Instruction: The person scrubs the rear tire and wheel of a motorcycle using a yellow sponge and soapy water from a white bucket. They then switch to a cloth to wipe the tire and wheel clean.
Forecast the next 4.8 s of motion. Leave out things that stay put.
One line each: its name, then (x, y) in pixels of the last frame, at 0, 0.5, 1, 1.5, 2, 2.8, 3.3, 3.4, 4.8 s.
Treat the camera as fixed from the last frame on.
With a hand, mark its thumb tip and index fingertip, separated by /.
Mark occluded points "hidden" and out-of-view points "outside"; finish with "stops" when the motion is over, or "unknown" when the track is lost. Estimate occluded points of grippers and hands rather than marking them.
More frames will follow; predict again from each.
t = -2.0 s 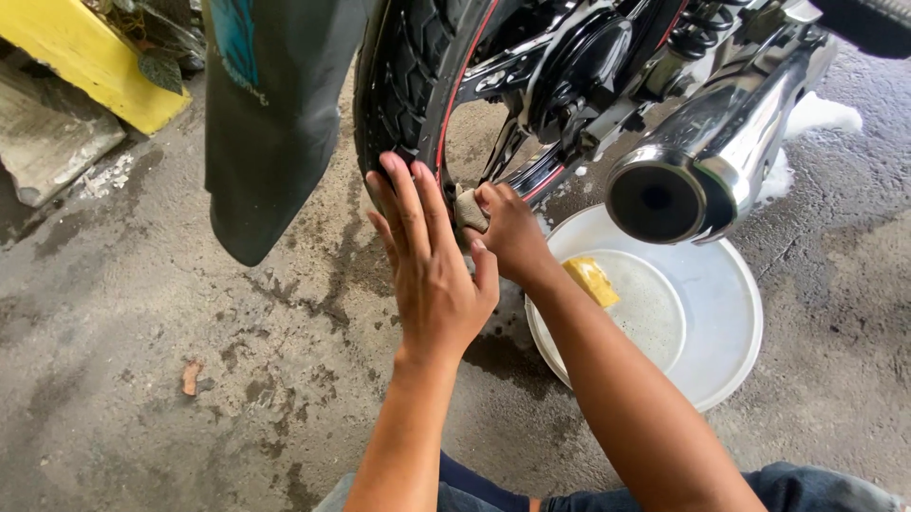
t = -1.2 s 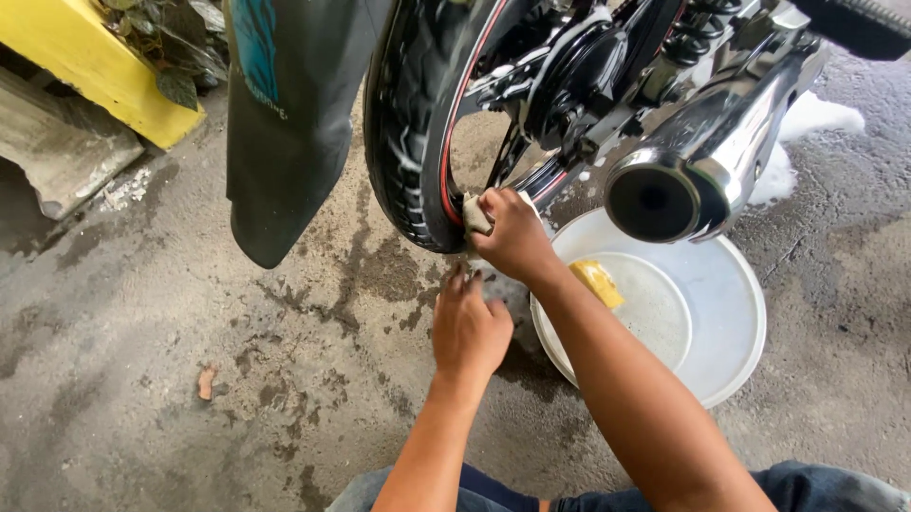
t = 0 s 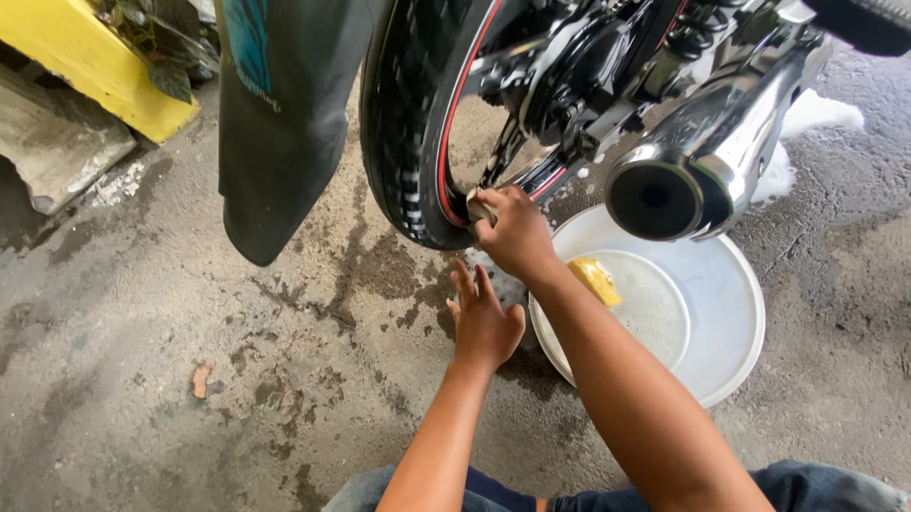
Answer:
black motorcycle wheel with red rim stripe: (458, 100) (457, 107) stops
left hand: (513, 314)/(478, 268) (482, 288)/(429, 215) (506, 311)/(454, 245) (493, 294)/(437, 245) (478, 294)/(417, 227) (494, 294)/(463, 245) (483, 289)/(427, 219) (490, 290)/(435, 225) (486, 299)/(430, 239)

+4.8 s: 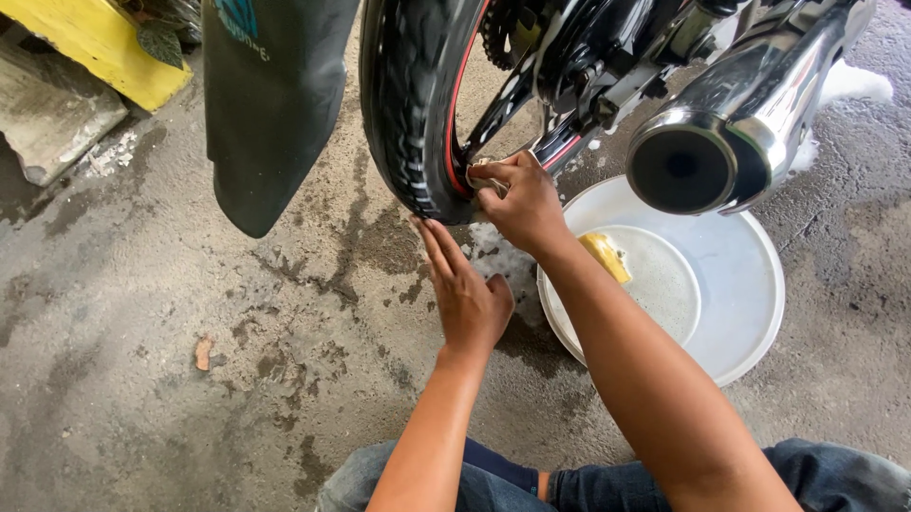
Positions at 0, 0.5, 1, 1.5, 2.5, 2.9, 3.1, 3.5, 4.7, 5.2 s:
beige cloth: (485, 175) (485, 182) (483, 176) (493, 172) (482, 178) (493, 174) (519, 170) (483, 181) (519, 88) (498, 122)
left hand: (489, 281)/(431, 218) (489, 274)/(489, 235) (478, 266)/(431, 188) (505, 288)/(453, 221) (477, 267)/(426, 191) (515, 286)/(459, 221) (512, 280)/(461, 225) (518, 272)/(481, 219) (509, 254)/(482, 201) (504, 266)/(479, 207)
right hand: (483, 195)/(469, 176) (482, 194)/(470, 177) (479, 192)/(466, 175) (481, 192)/(467, 173) (483, 195)/(466, 175) (482, 191)/(468, 173) (485, 193)/(485, 167) (488, 195)/(479, 171) (516, 138)/(492, 99) (514, 148)/(512, 121)

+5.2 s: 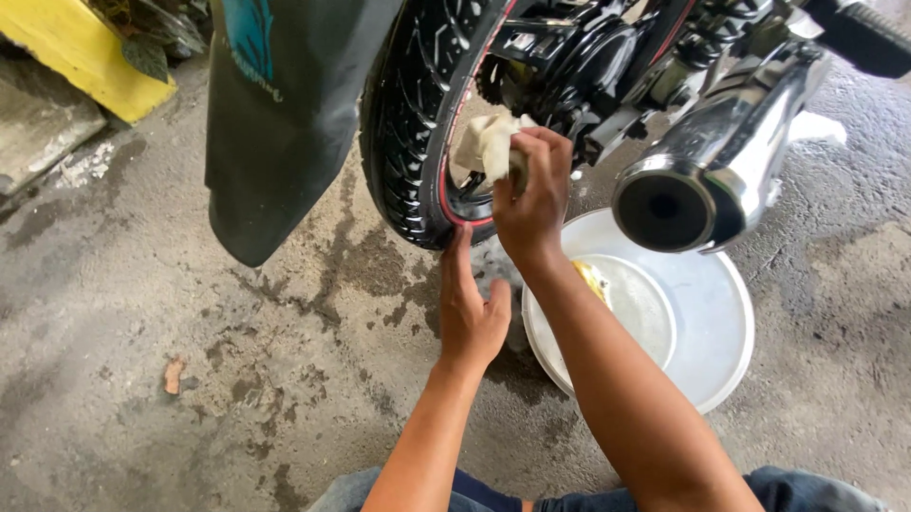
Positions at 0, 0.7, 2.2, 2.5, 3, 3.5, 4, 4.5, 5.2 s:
beige cloth: (494, 145) (498, 181) (496, 141) (501, 173) (484, 172) (495, 180) (493, 200) (503, 188) (488, 210)
left hand: (496, 284)/(473, 225) (497, 283)/(480, 222) (519, 299)/(471, 232) (508, 302)/(462, 230) (492, 282)/(470, 213) (512, 275)/(479, 210) (503, 279)/(476, 210) (509, 274)/(483, 206) (507, 266)/(479, 208)
right hand: (508, 170)/(507, 145) (491, 200)/(492, 193) (470, 196)/(474, 153) (476, 206)/(462, 174) (485, 183)/(482, 156) (514, 171)/(525, 137) (486, 190)/(501, 201) (501, 164)/(511, 150) (476, 208)/(477, 195)

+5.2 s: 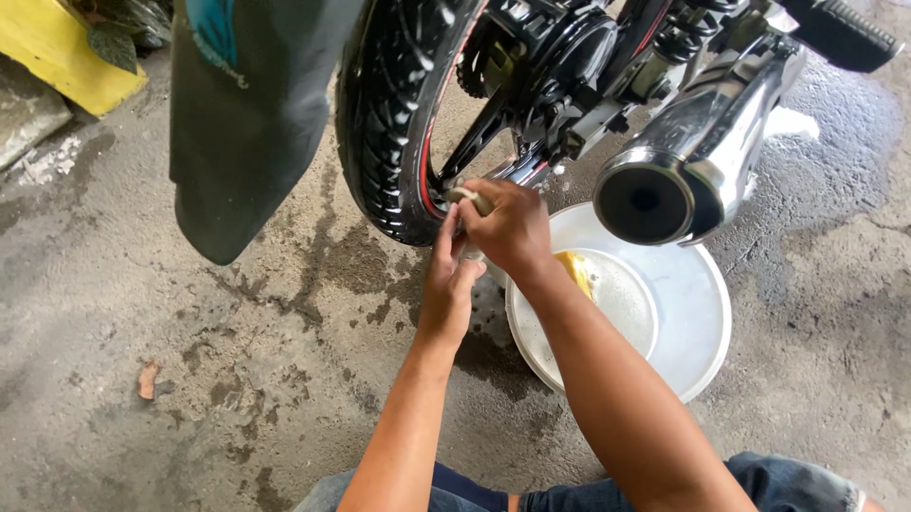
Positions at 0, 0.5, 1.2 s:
beige cloth: (471, 206) (500, 183) (490, 184)
left hand: (490, 265)/(463, 204) (489, 265)/(470, 205) (492, 268)/(487, 209)
right hand: (460, 204)/(461, 190) (512, 137)/(524, 114) (493, 176)/(494, 144)

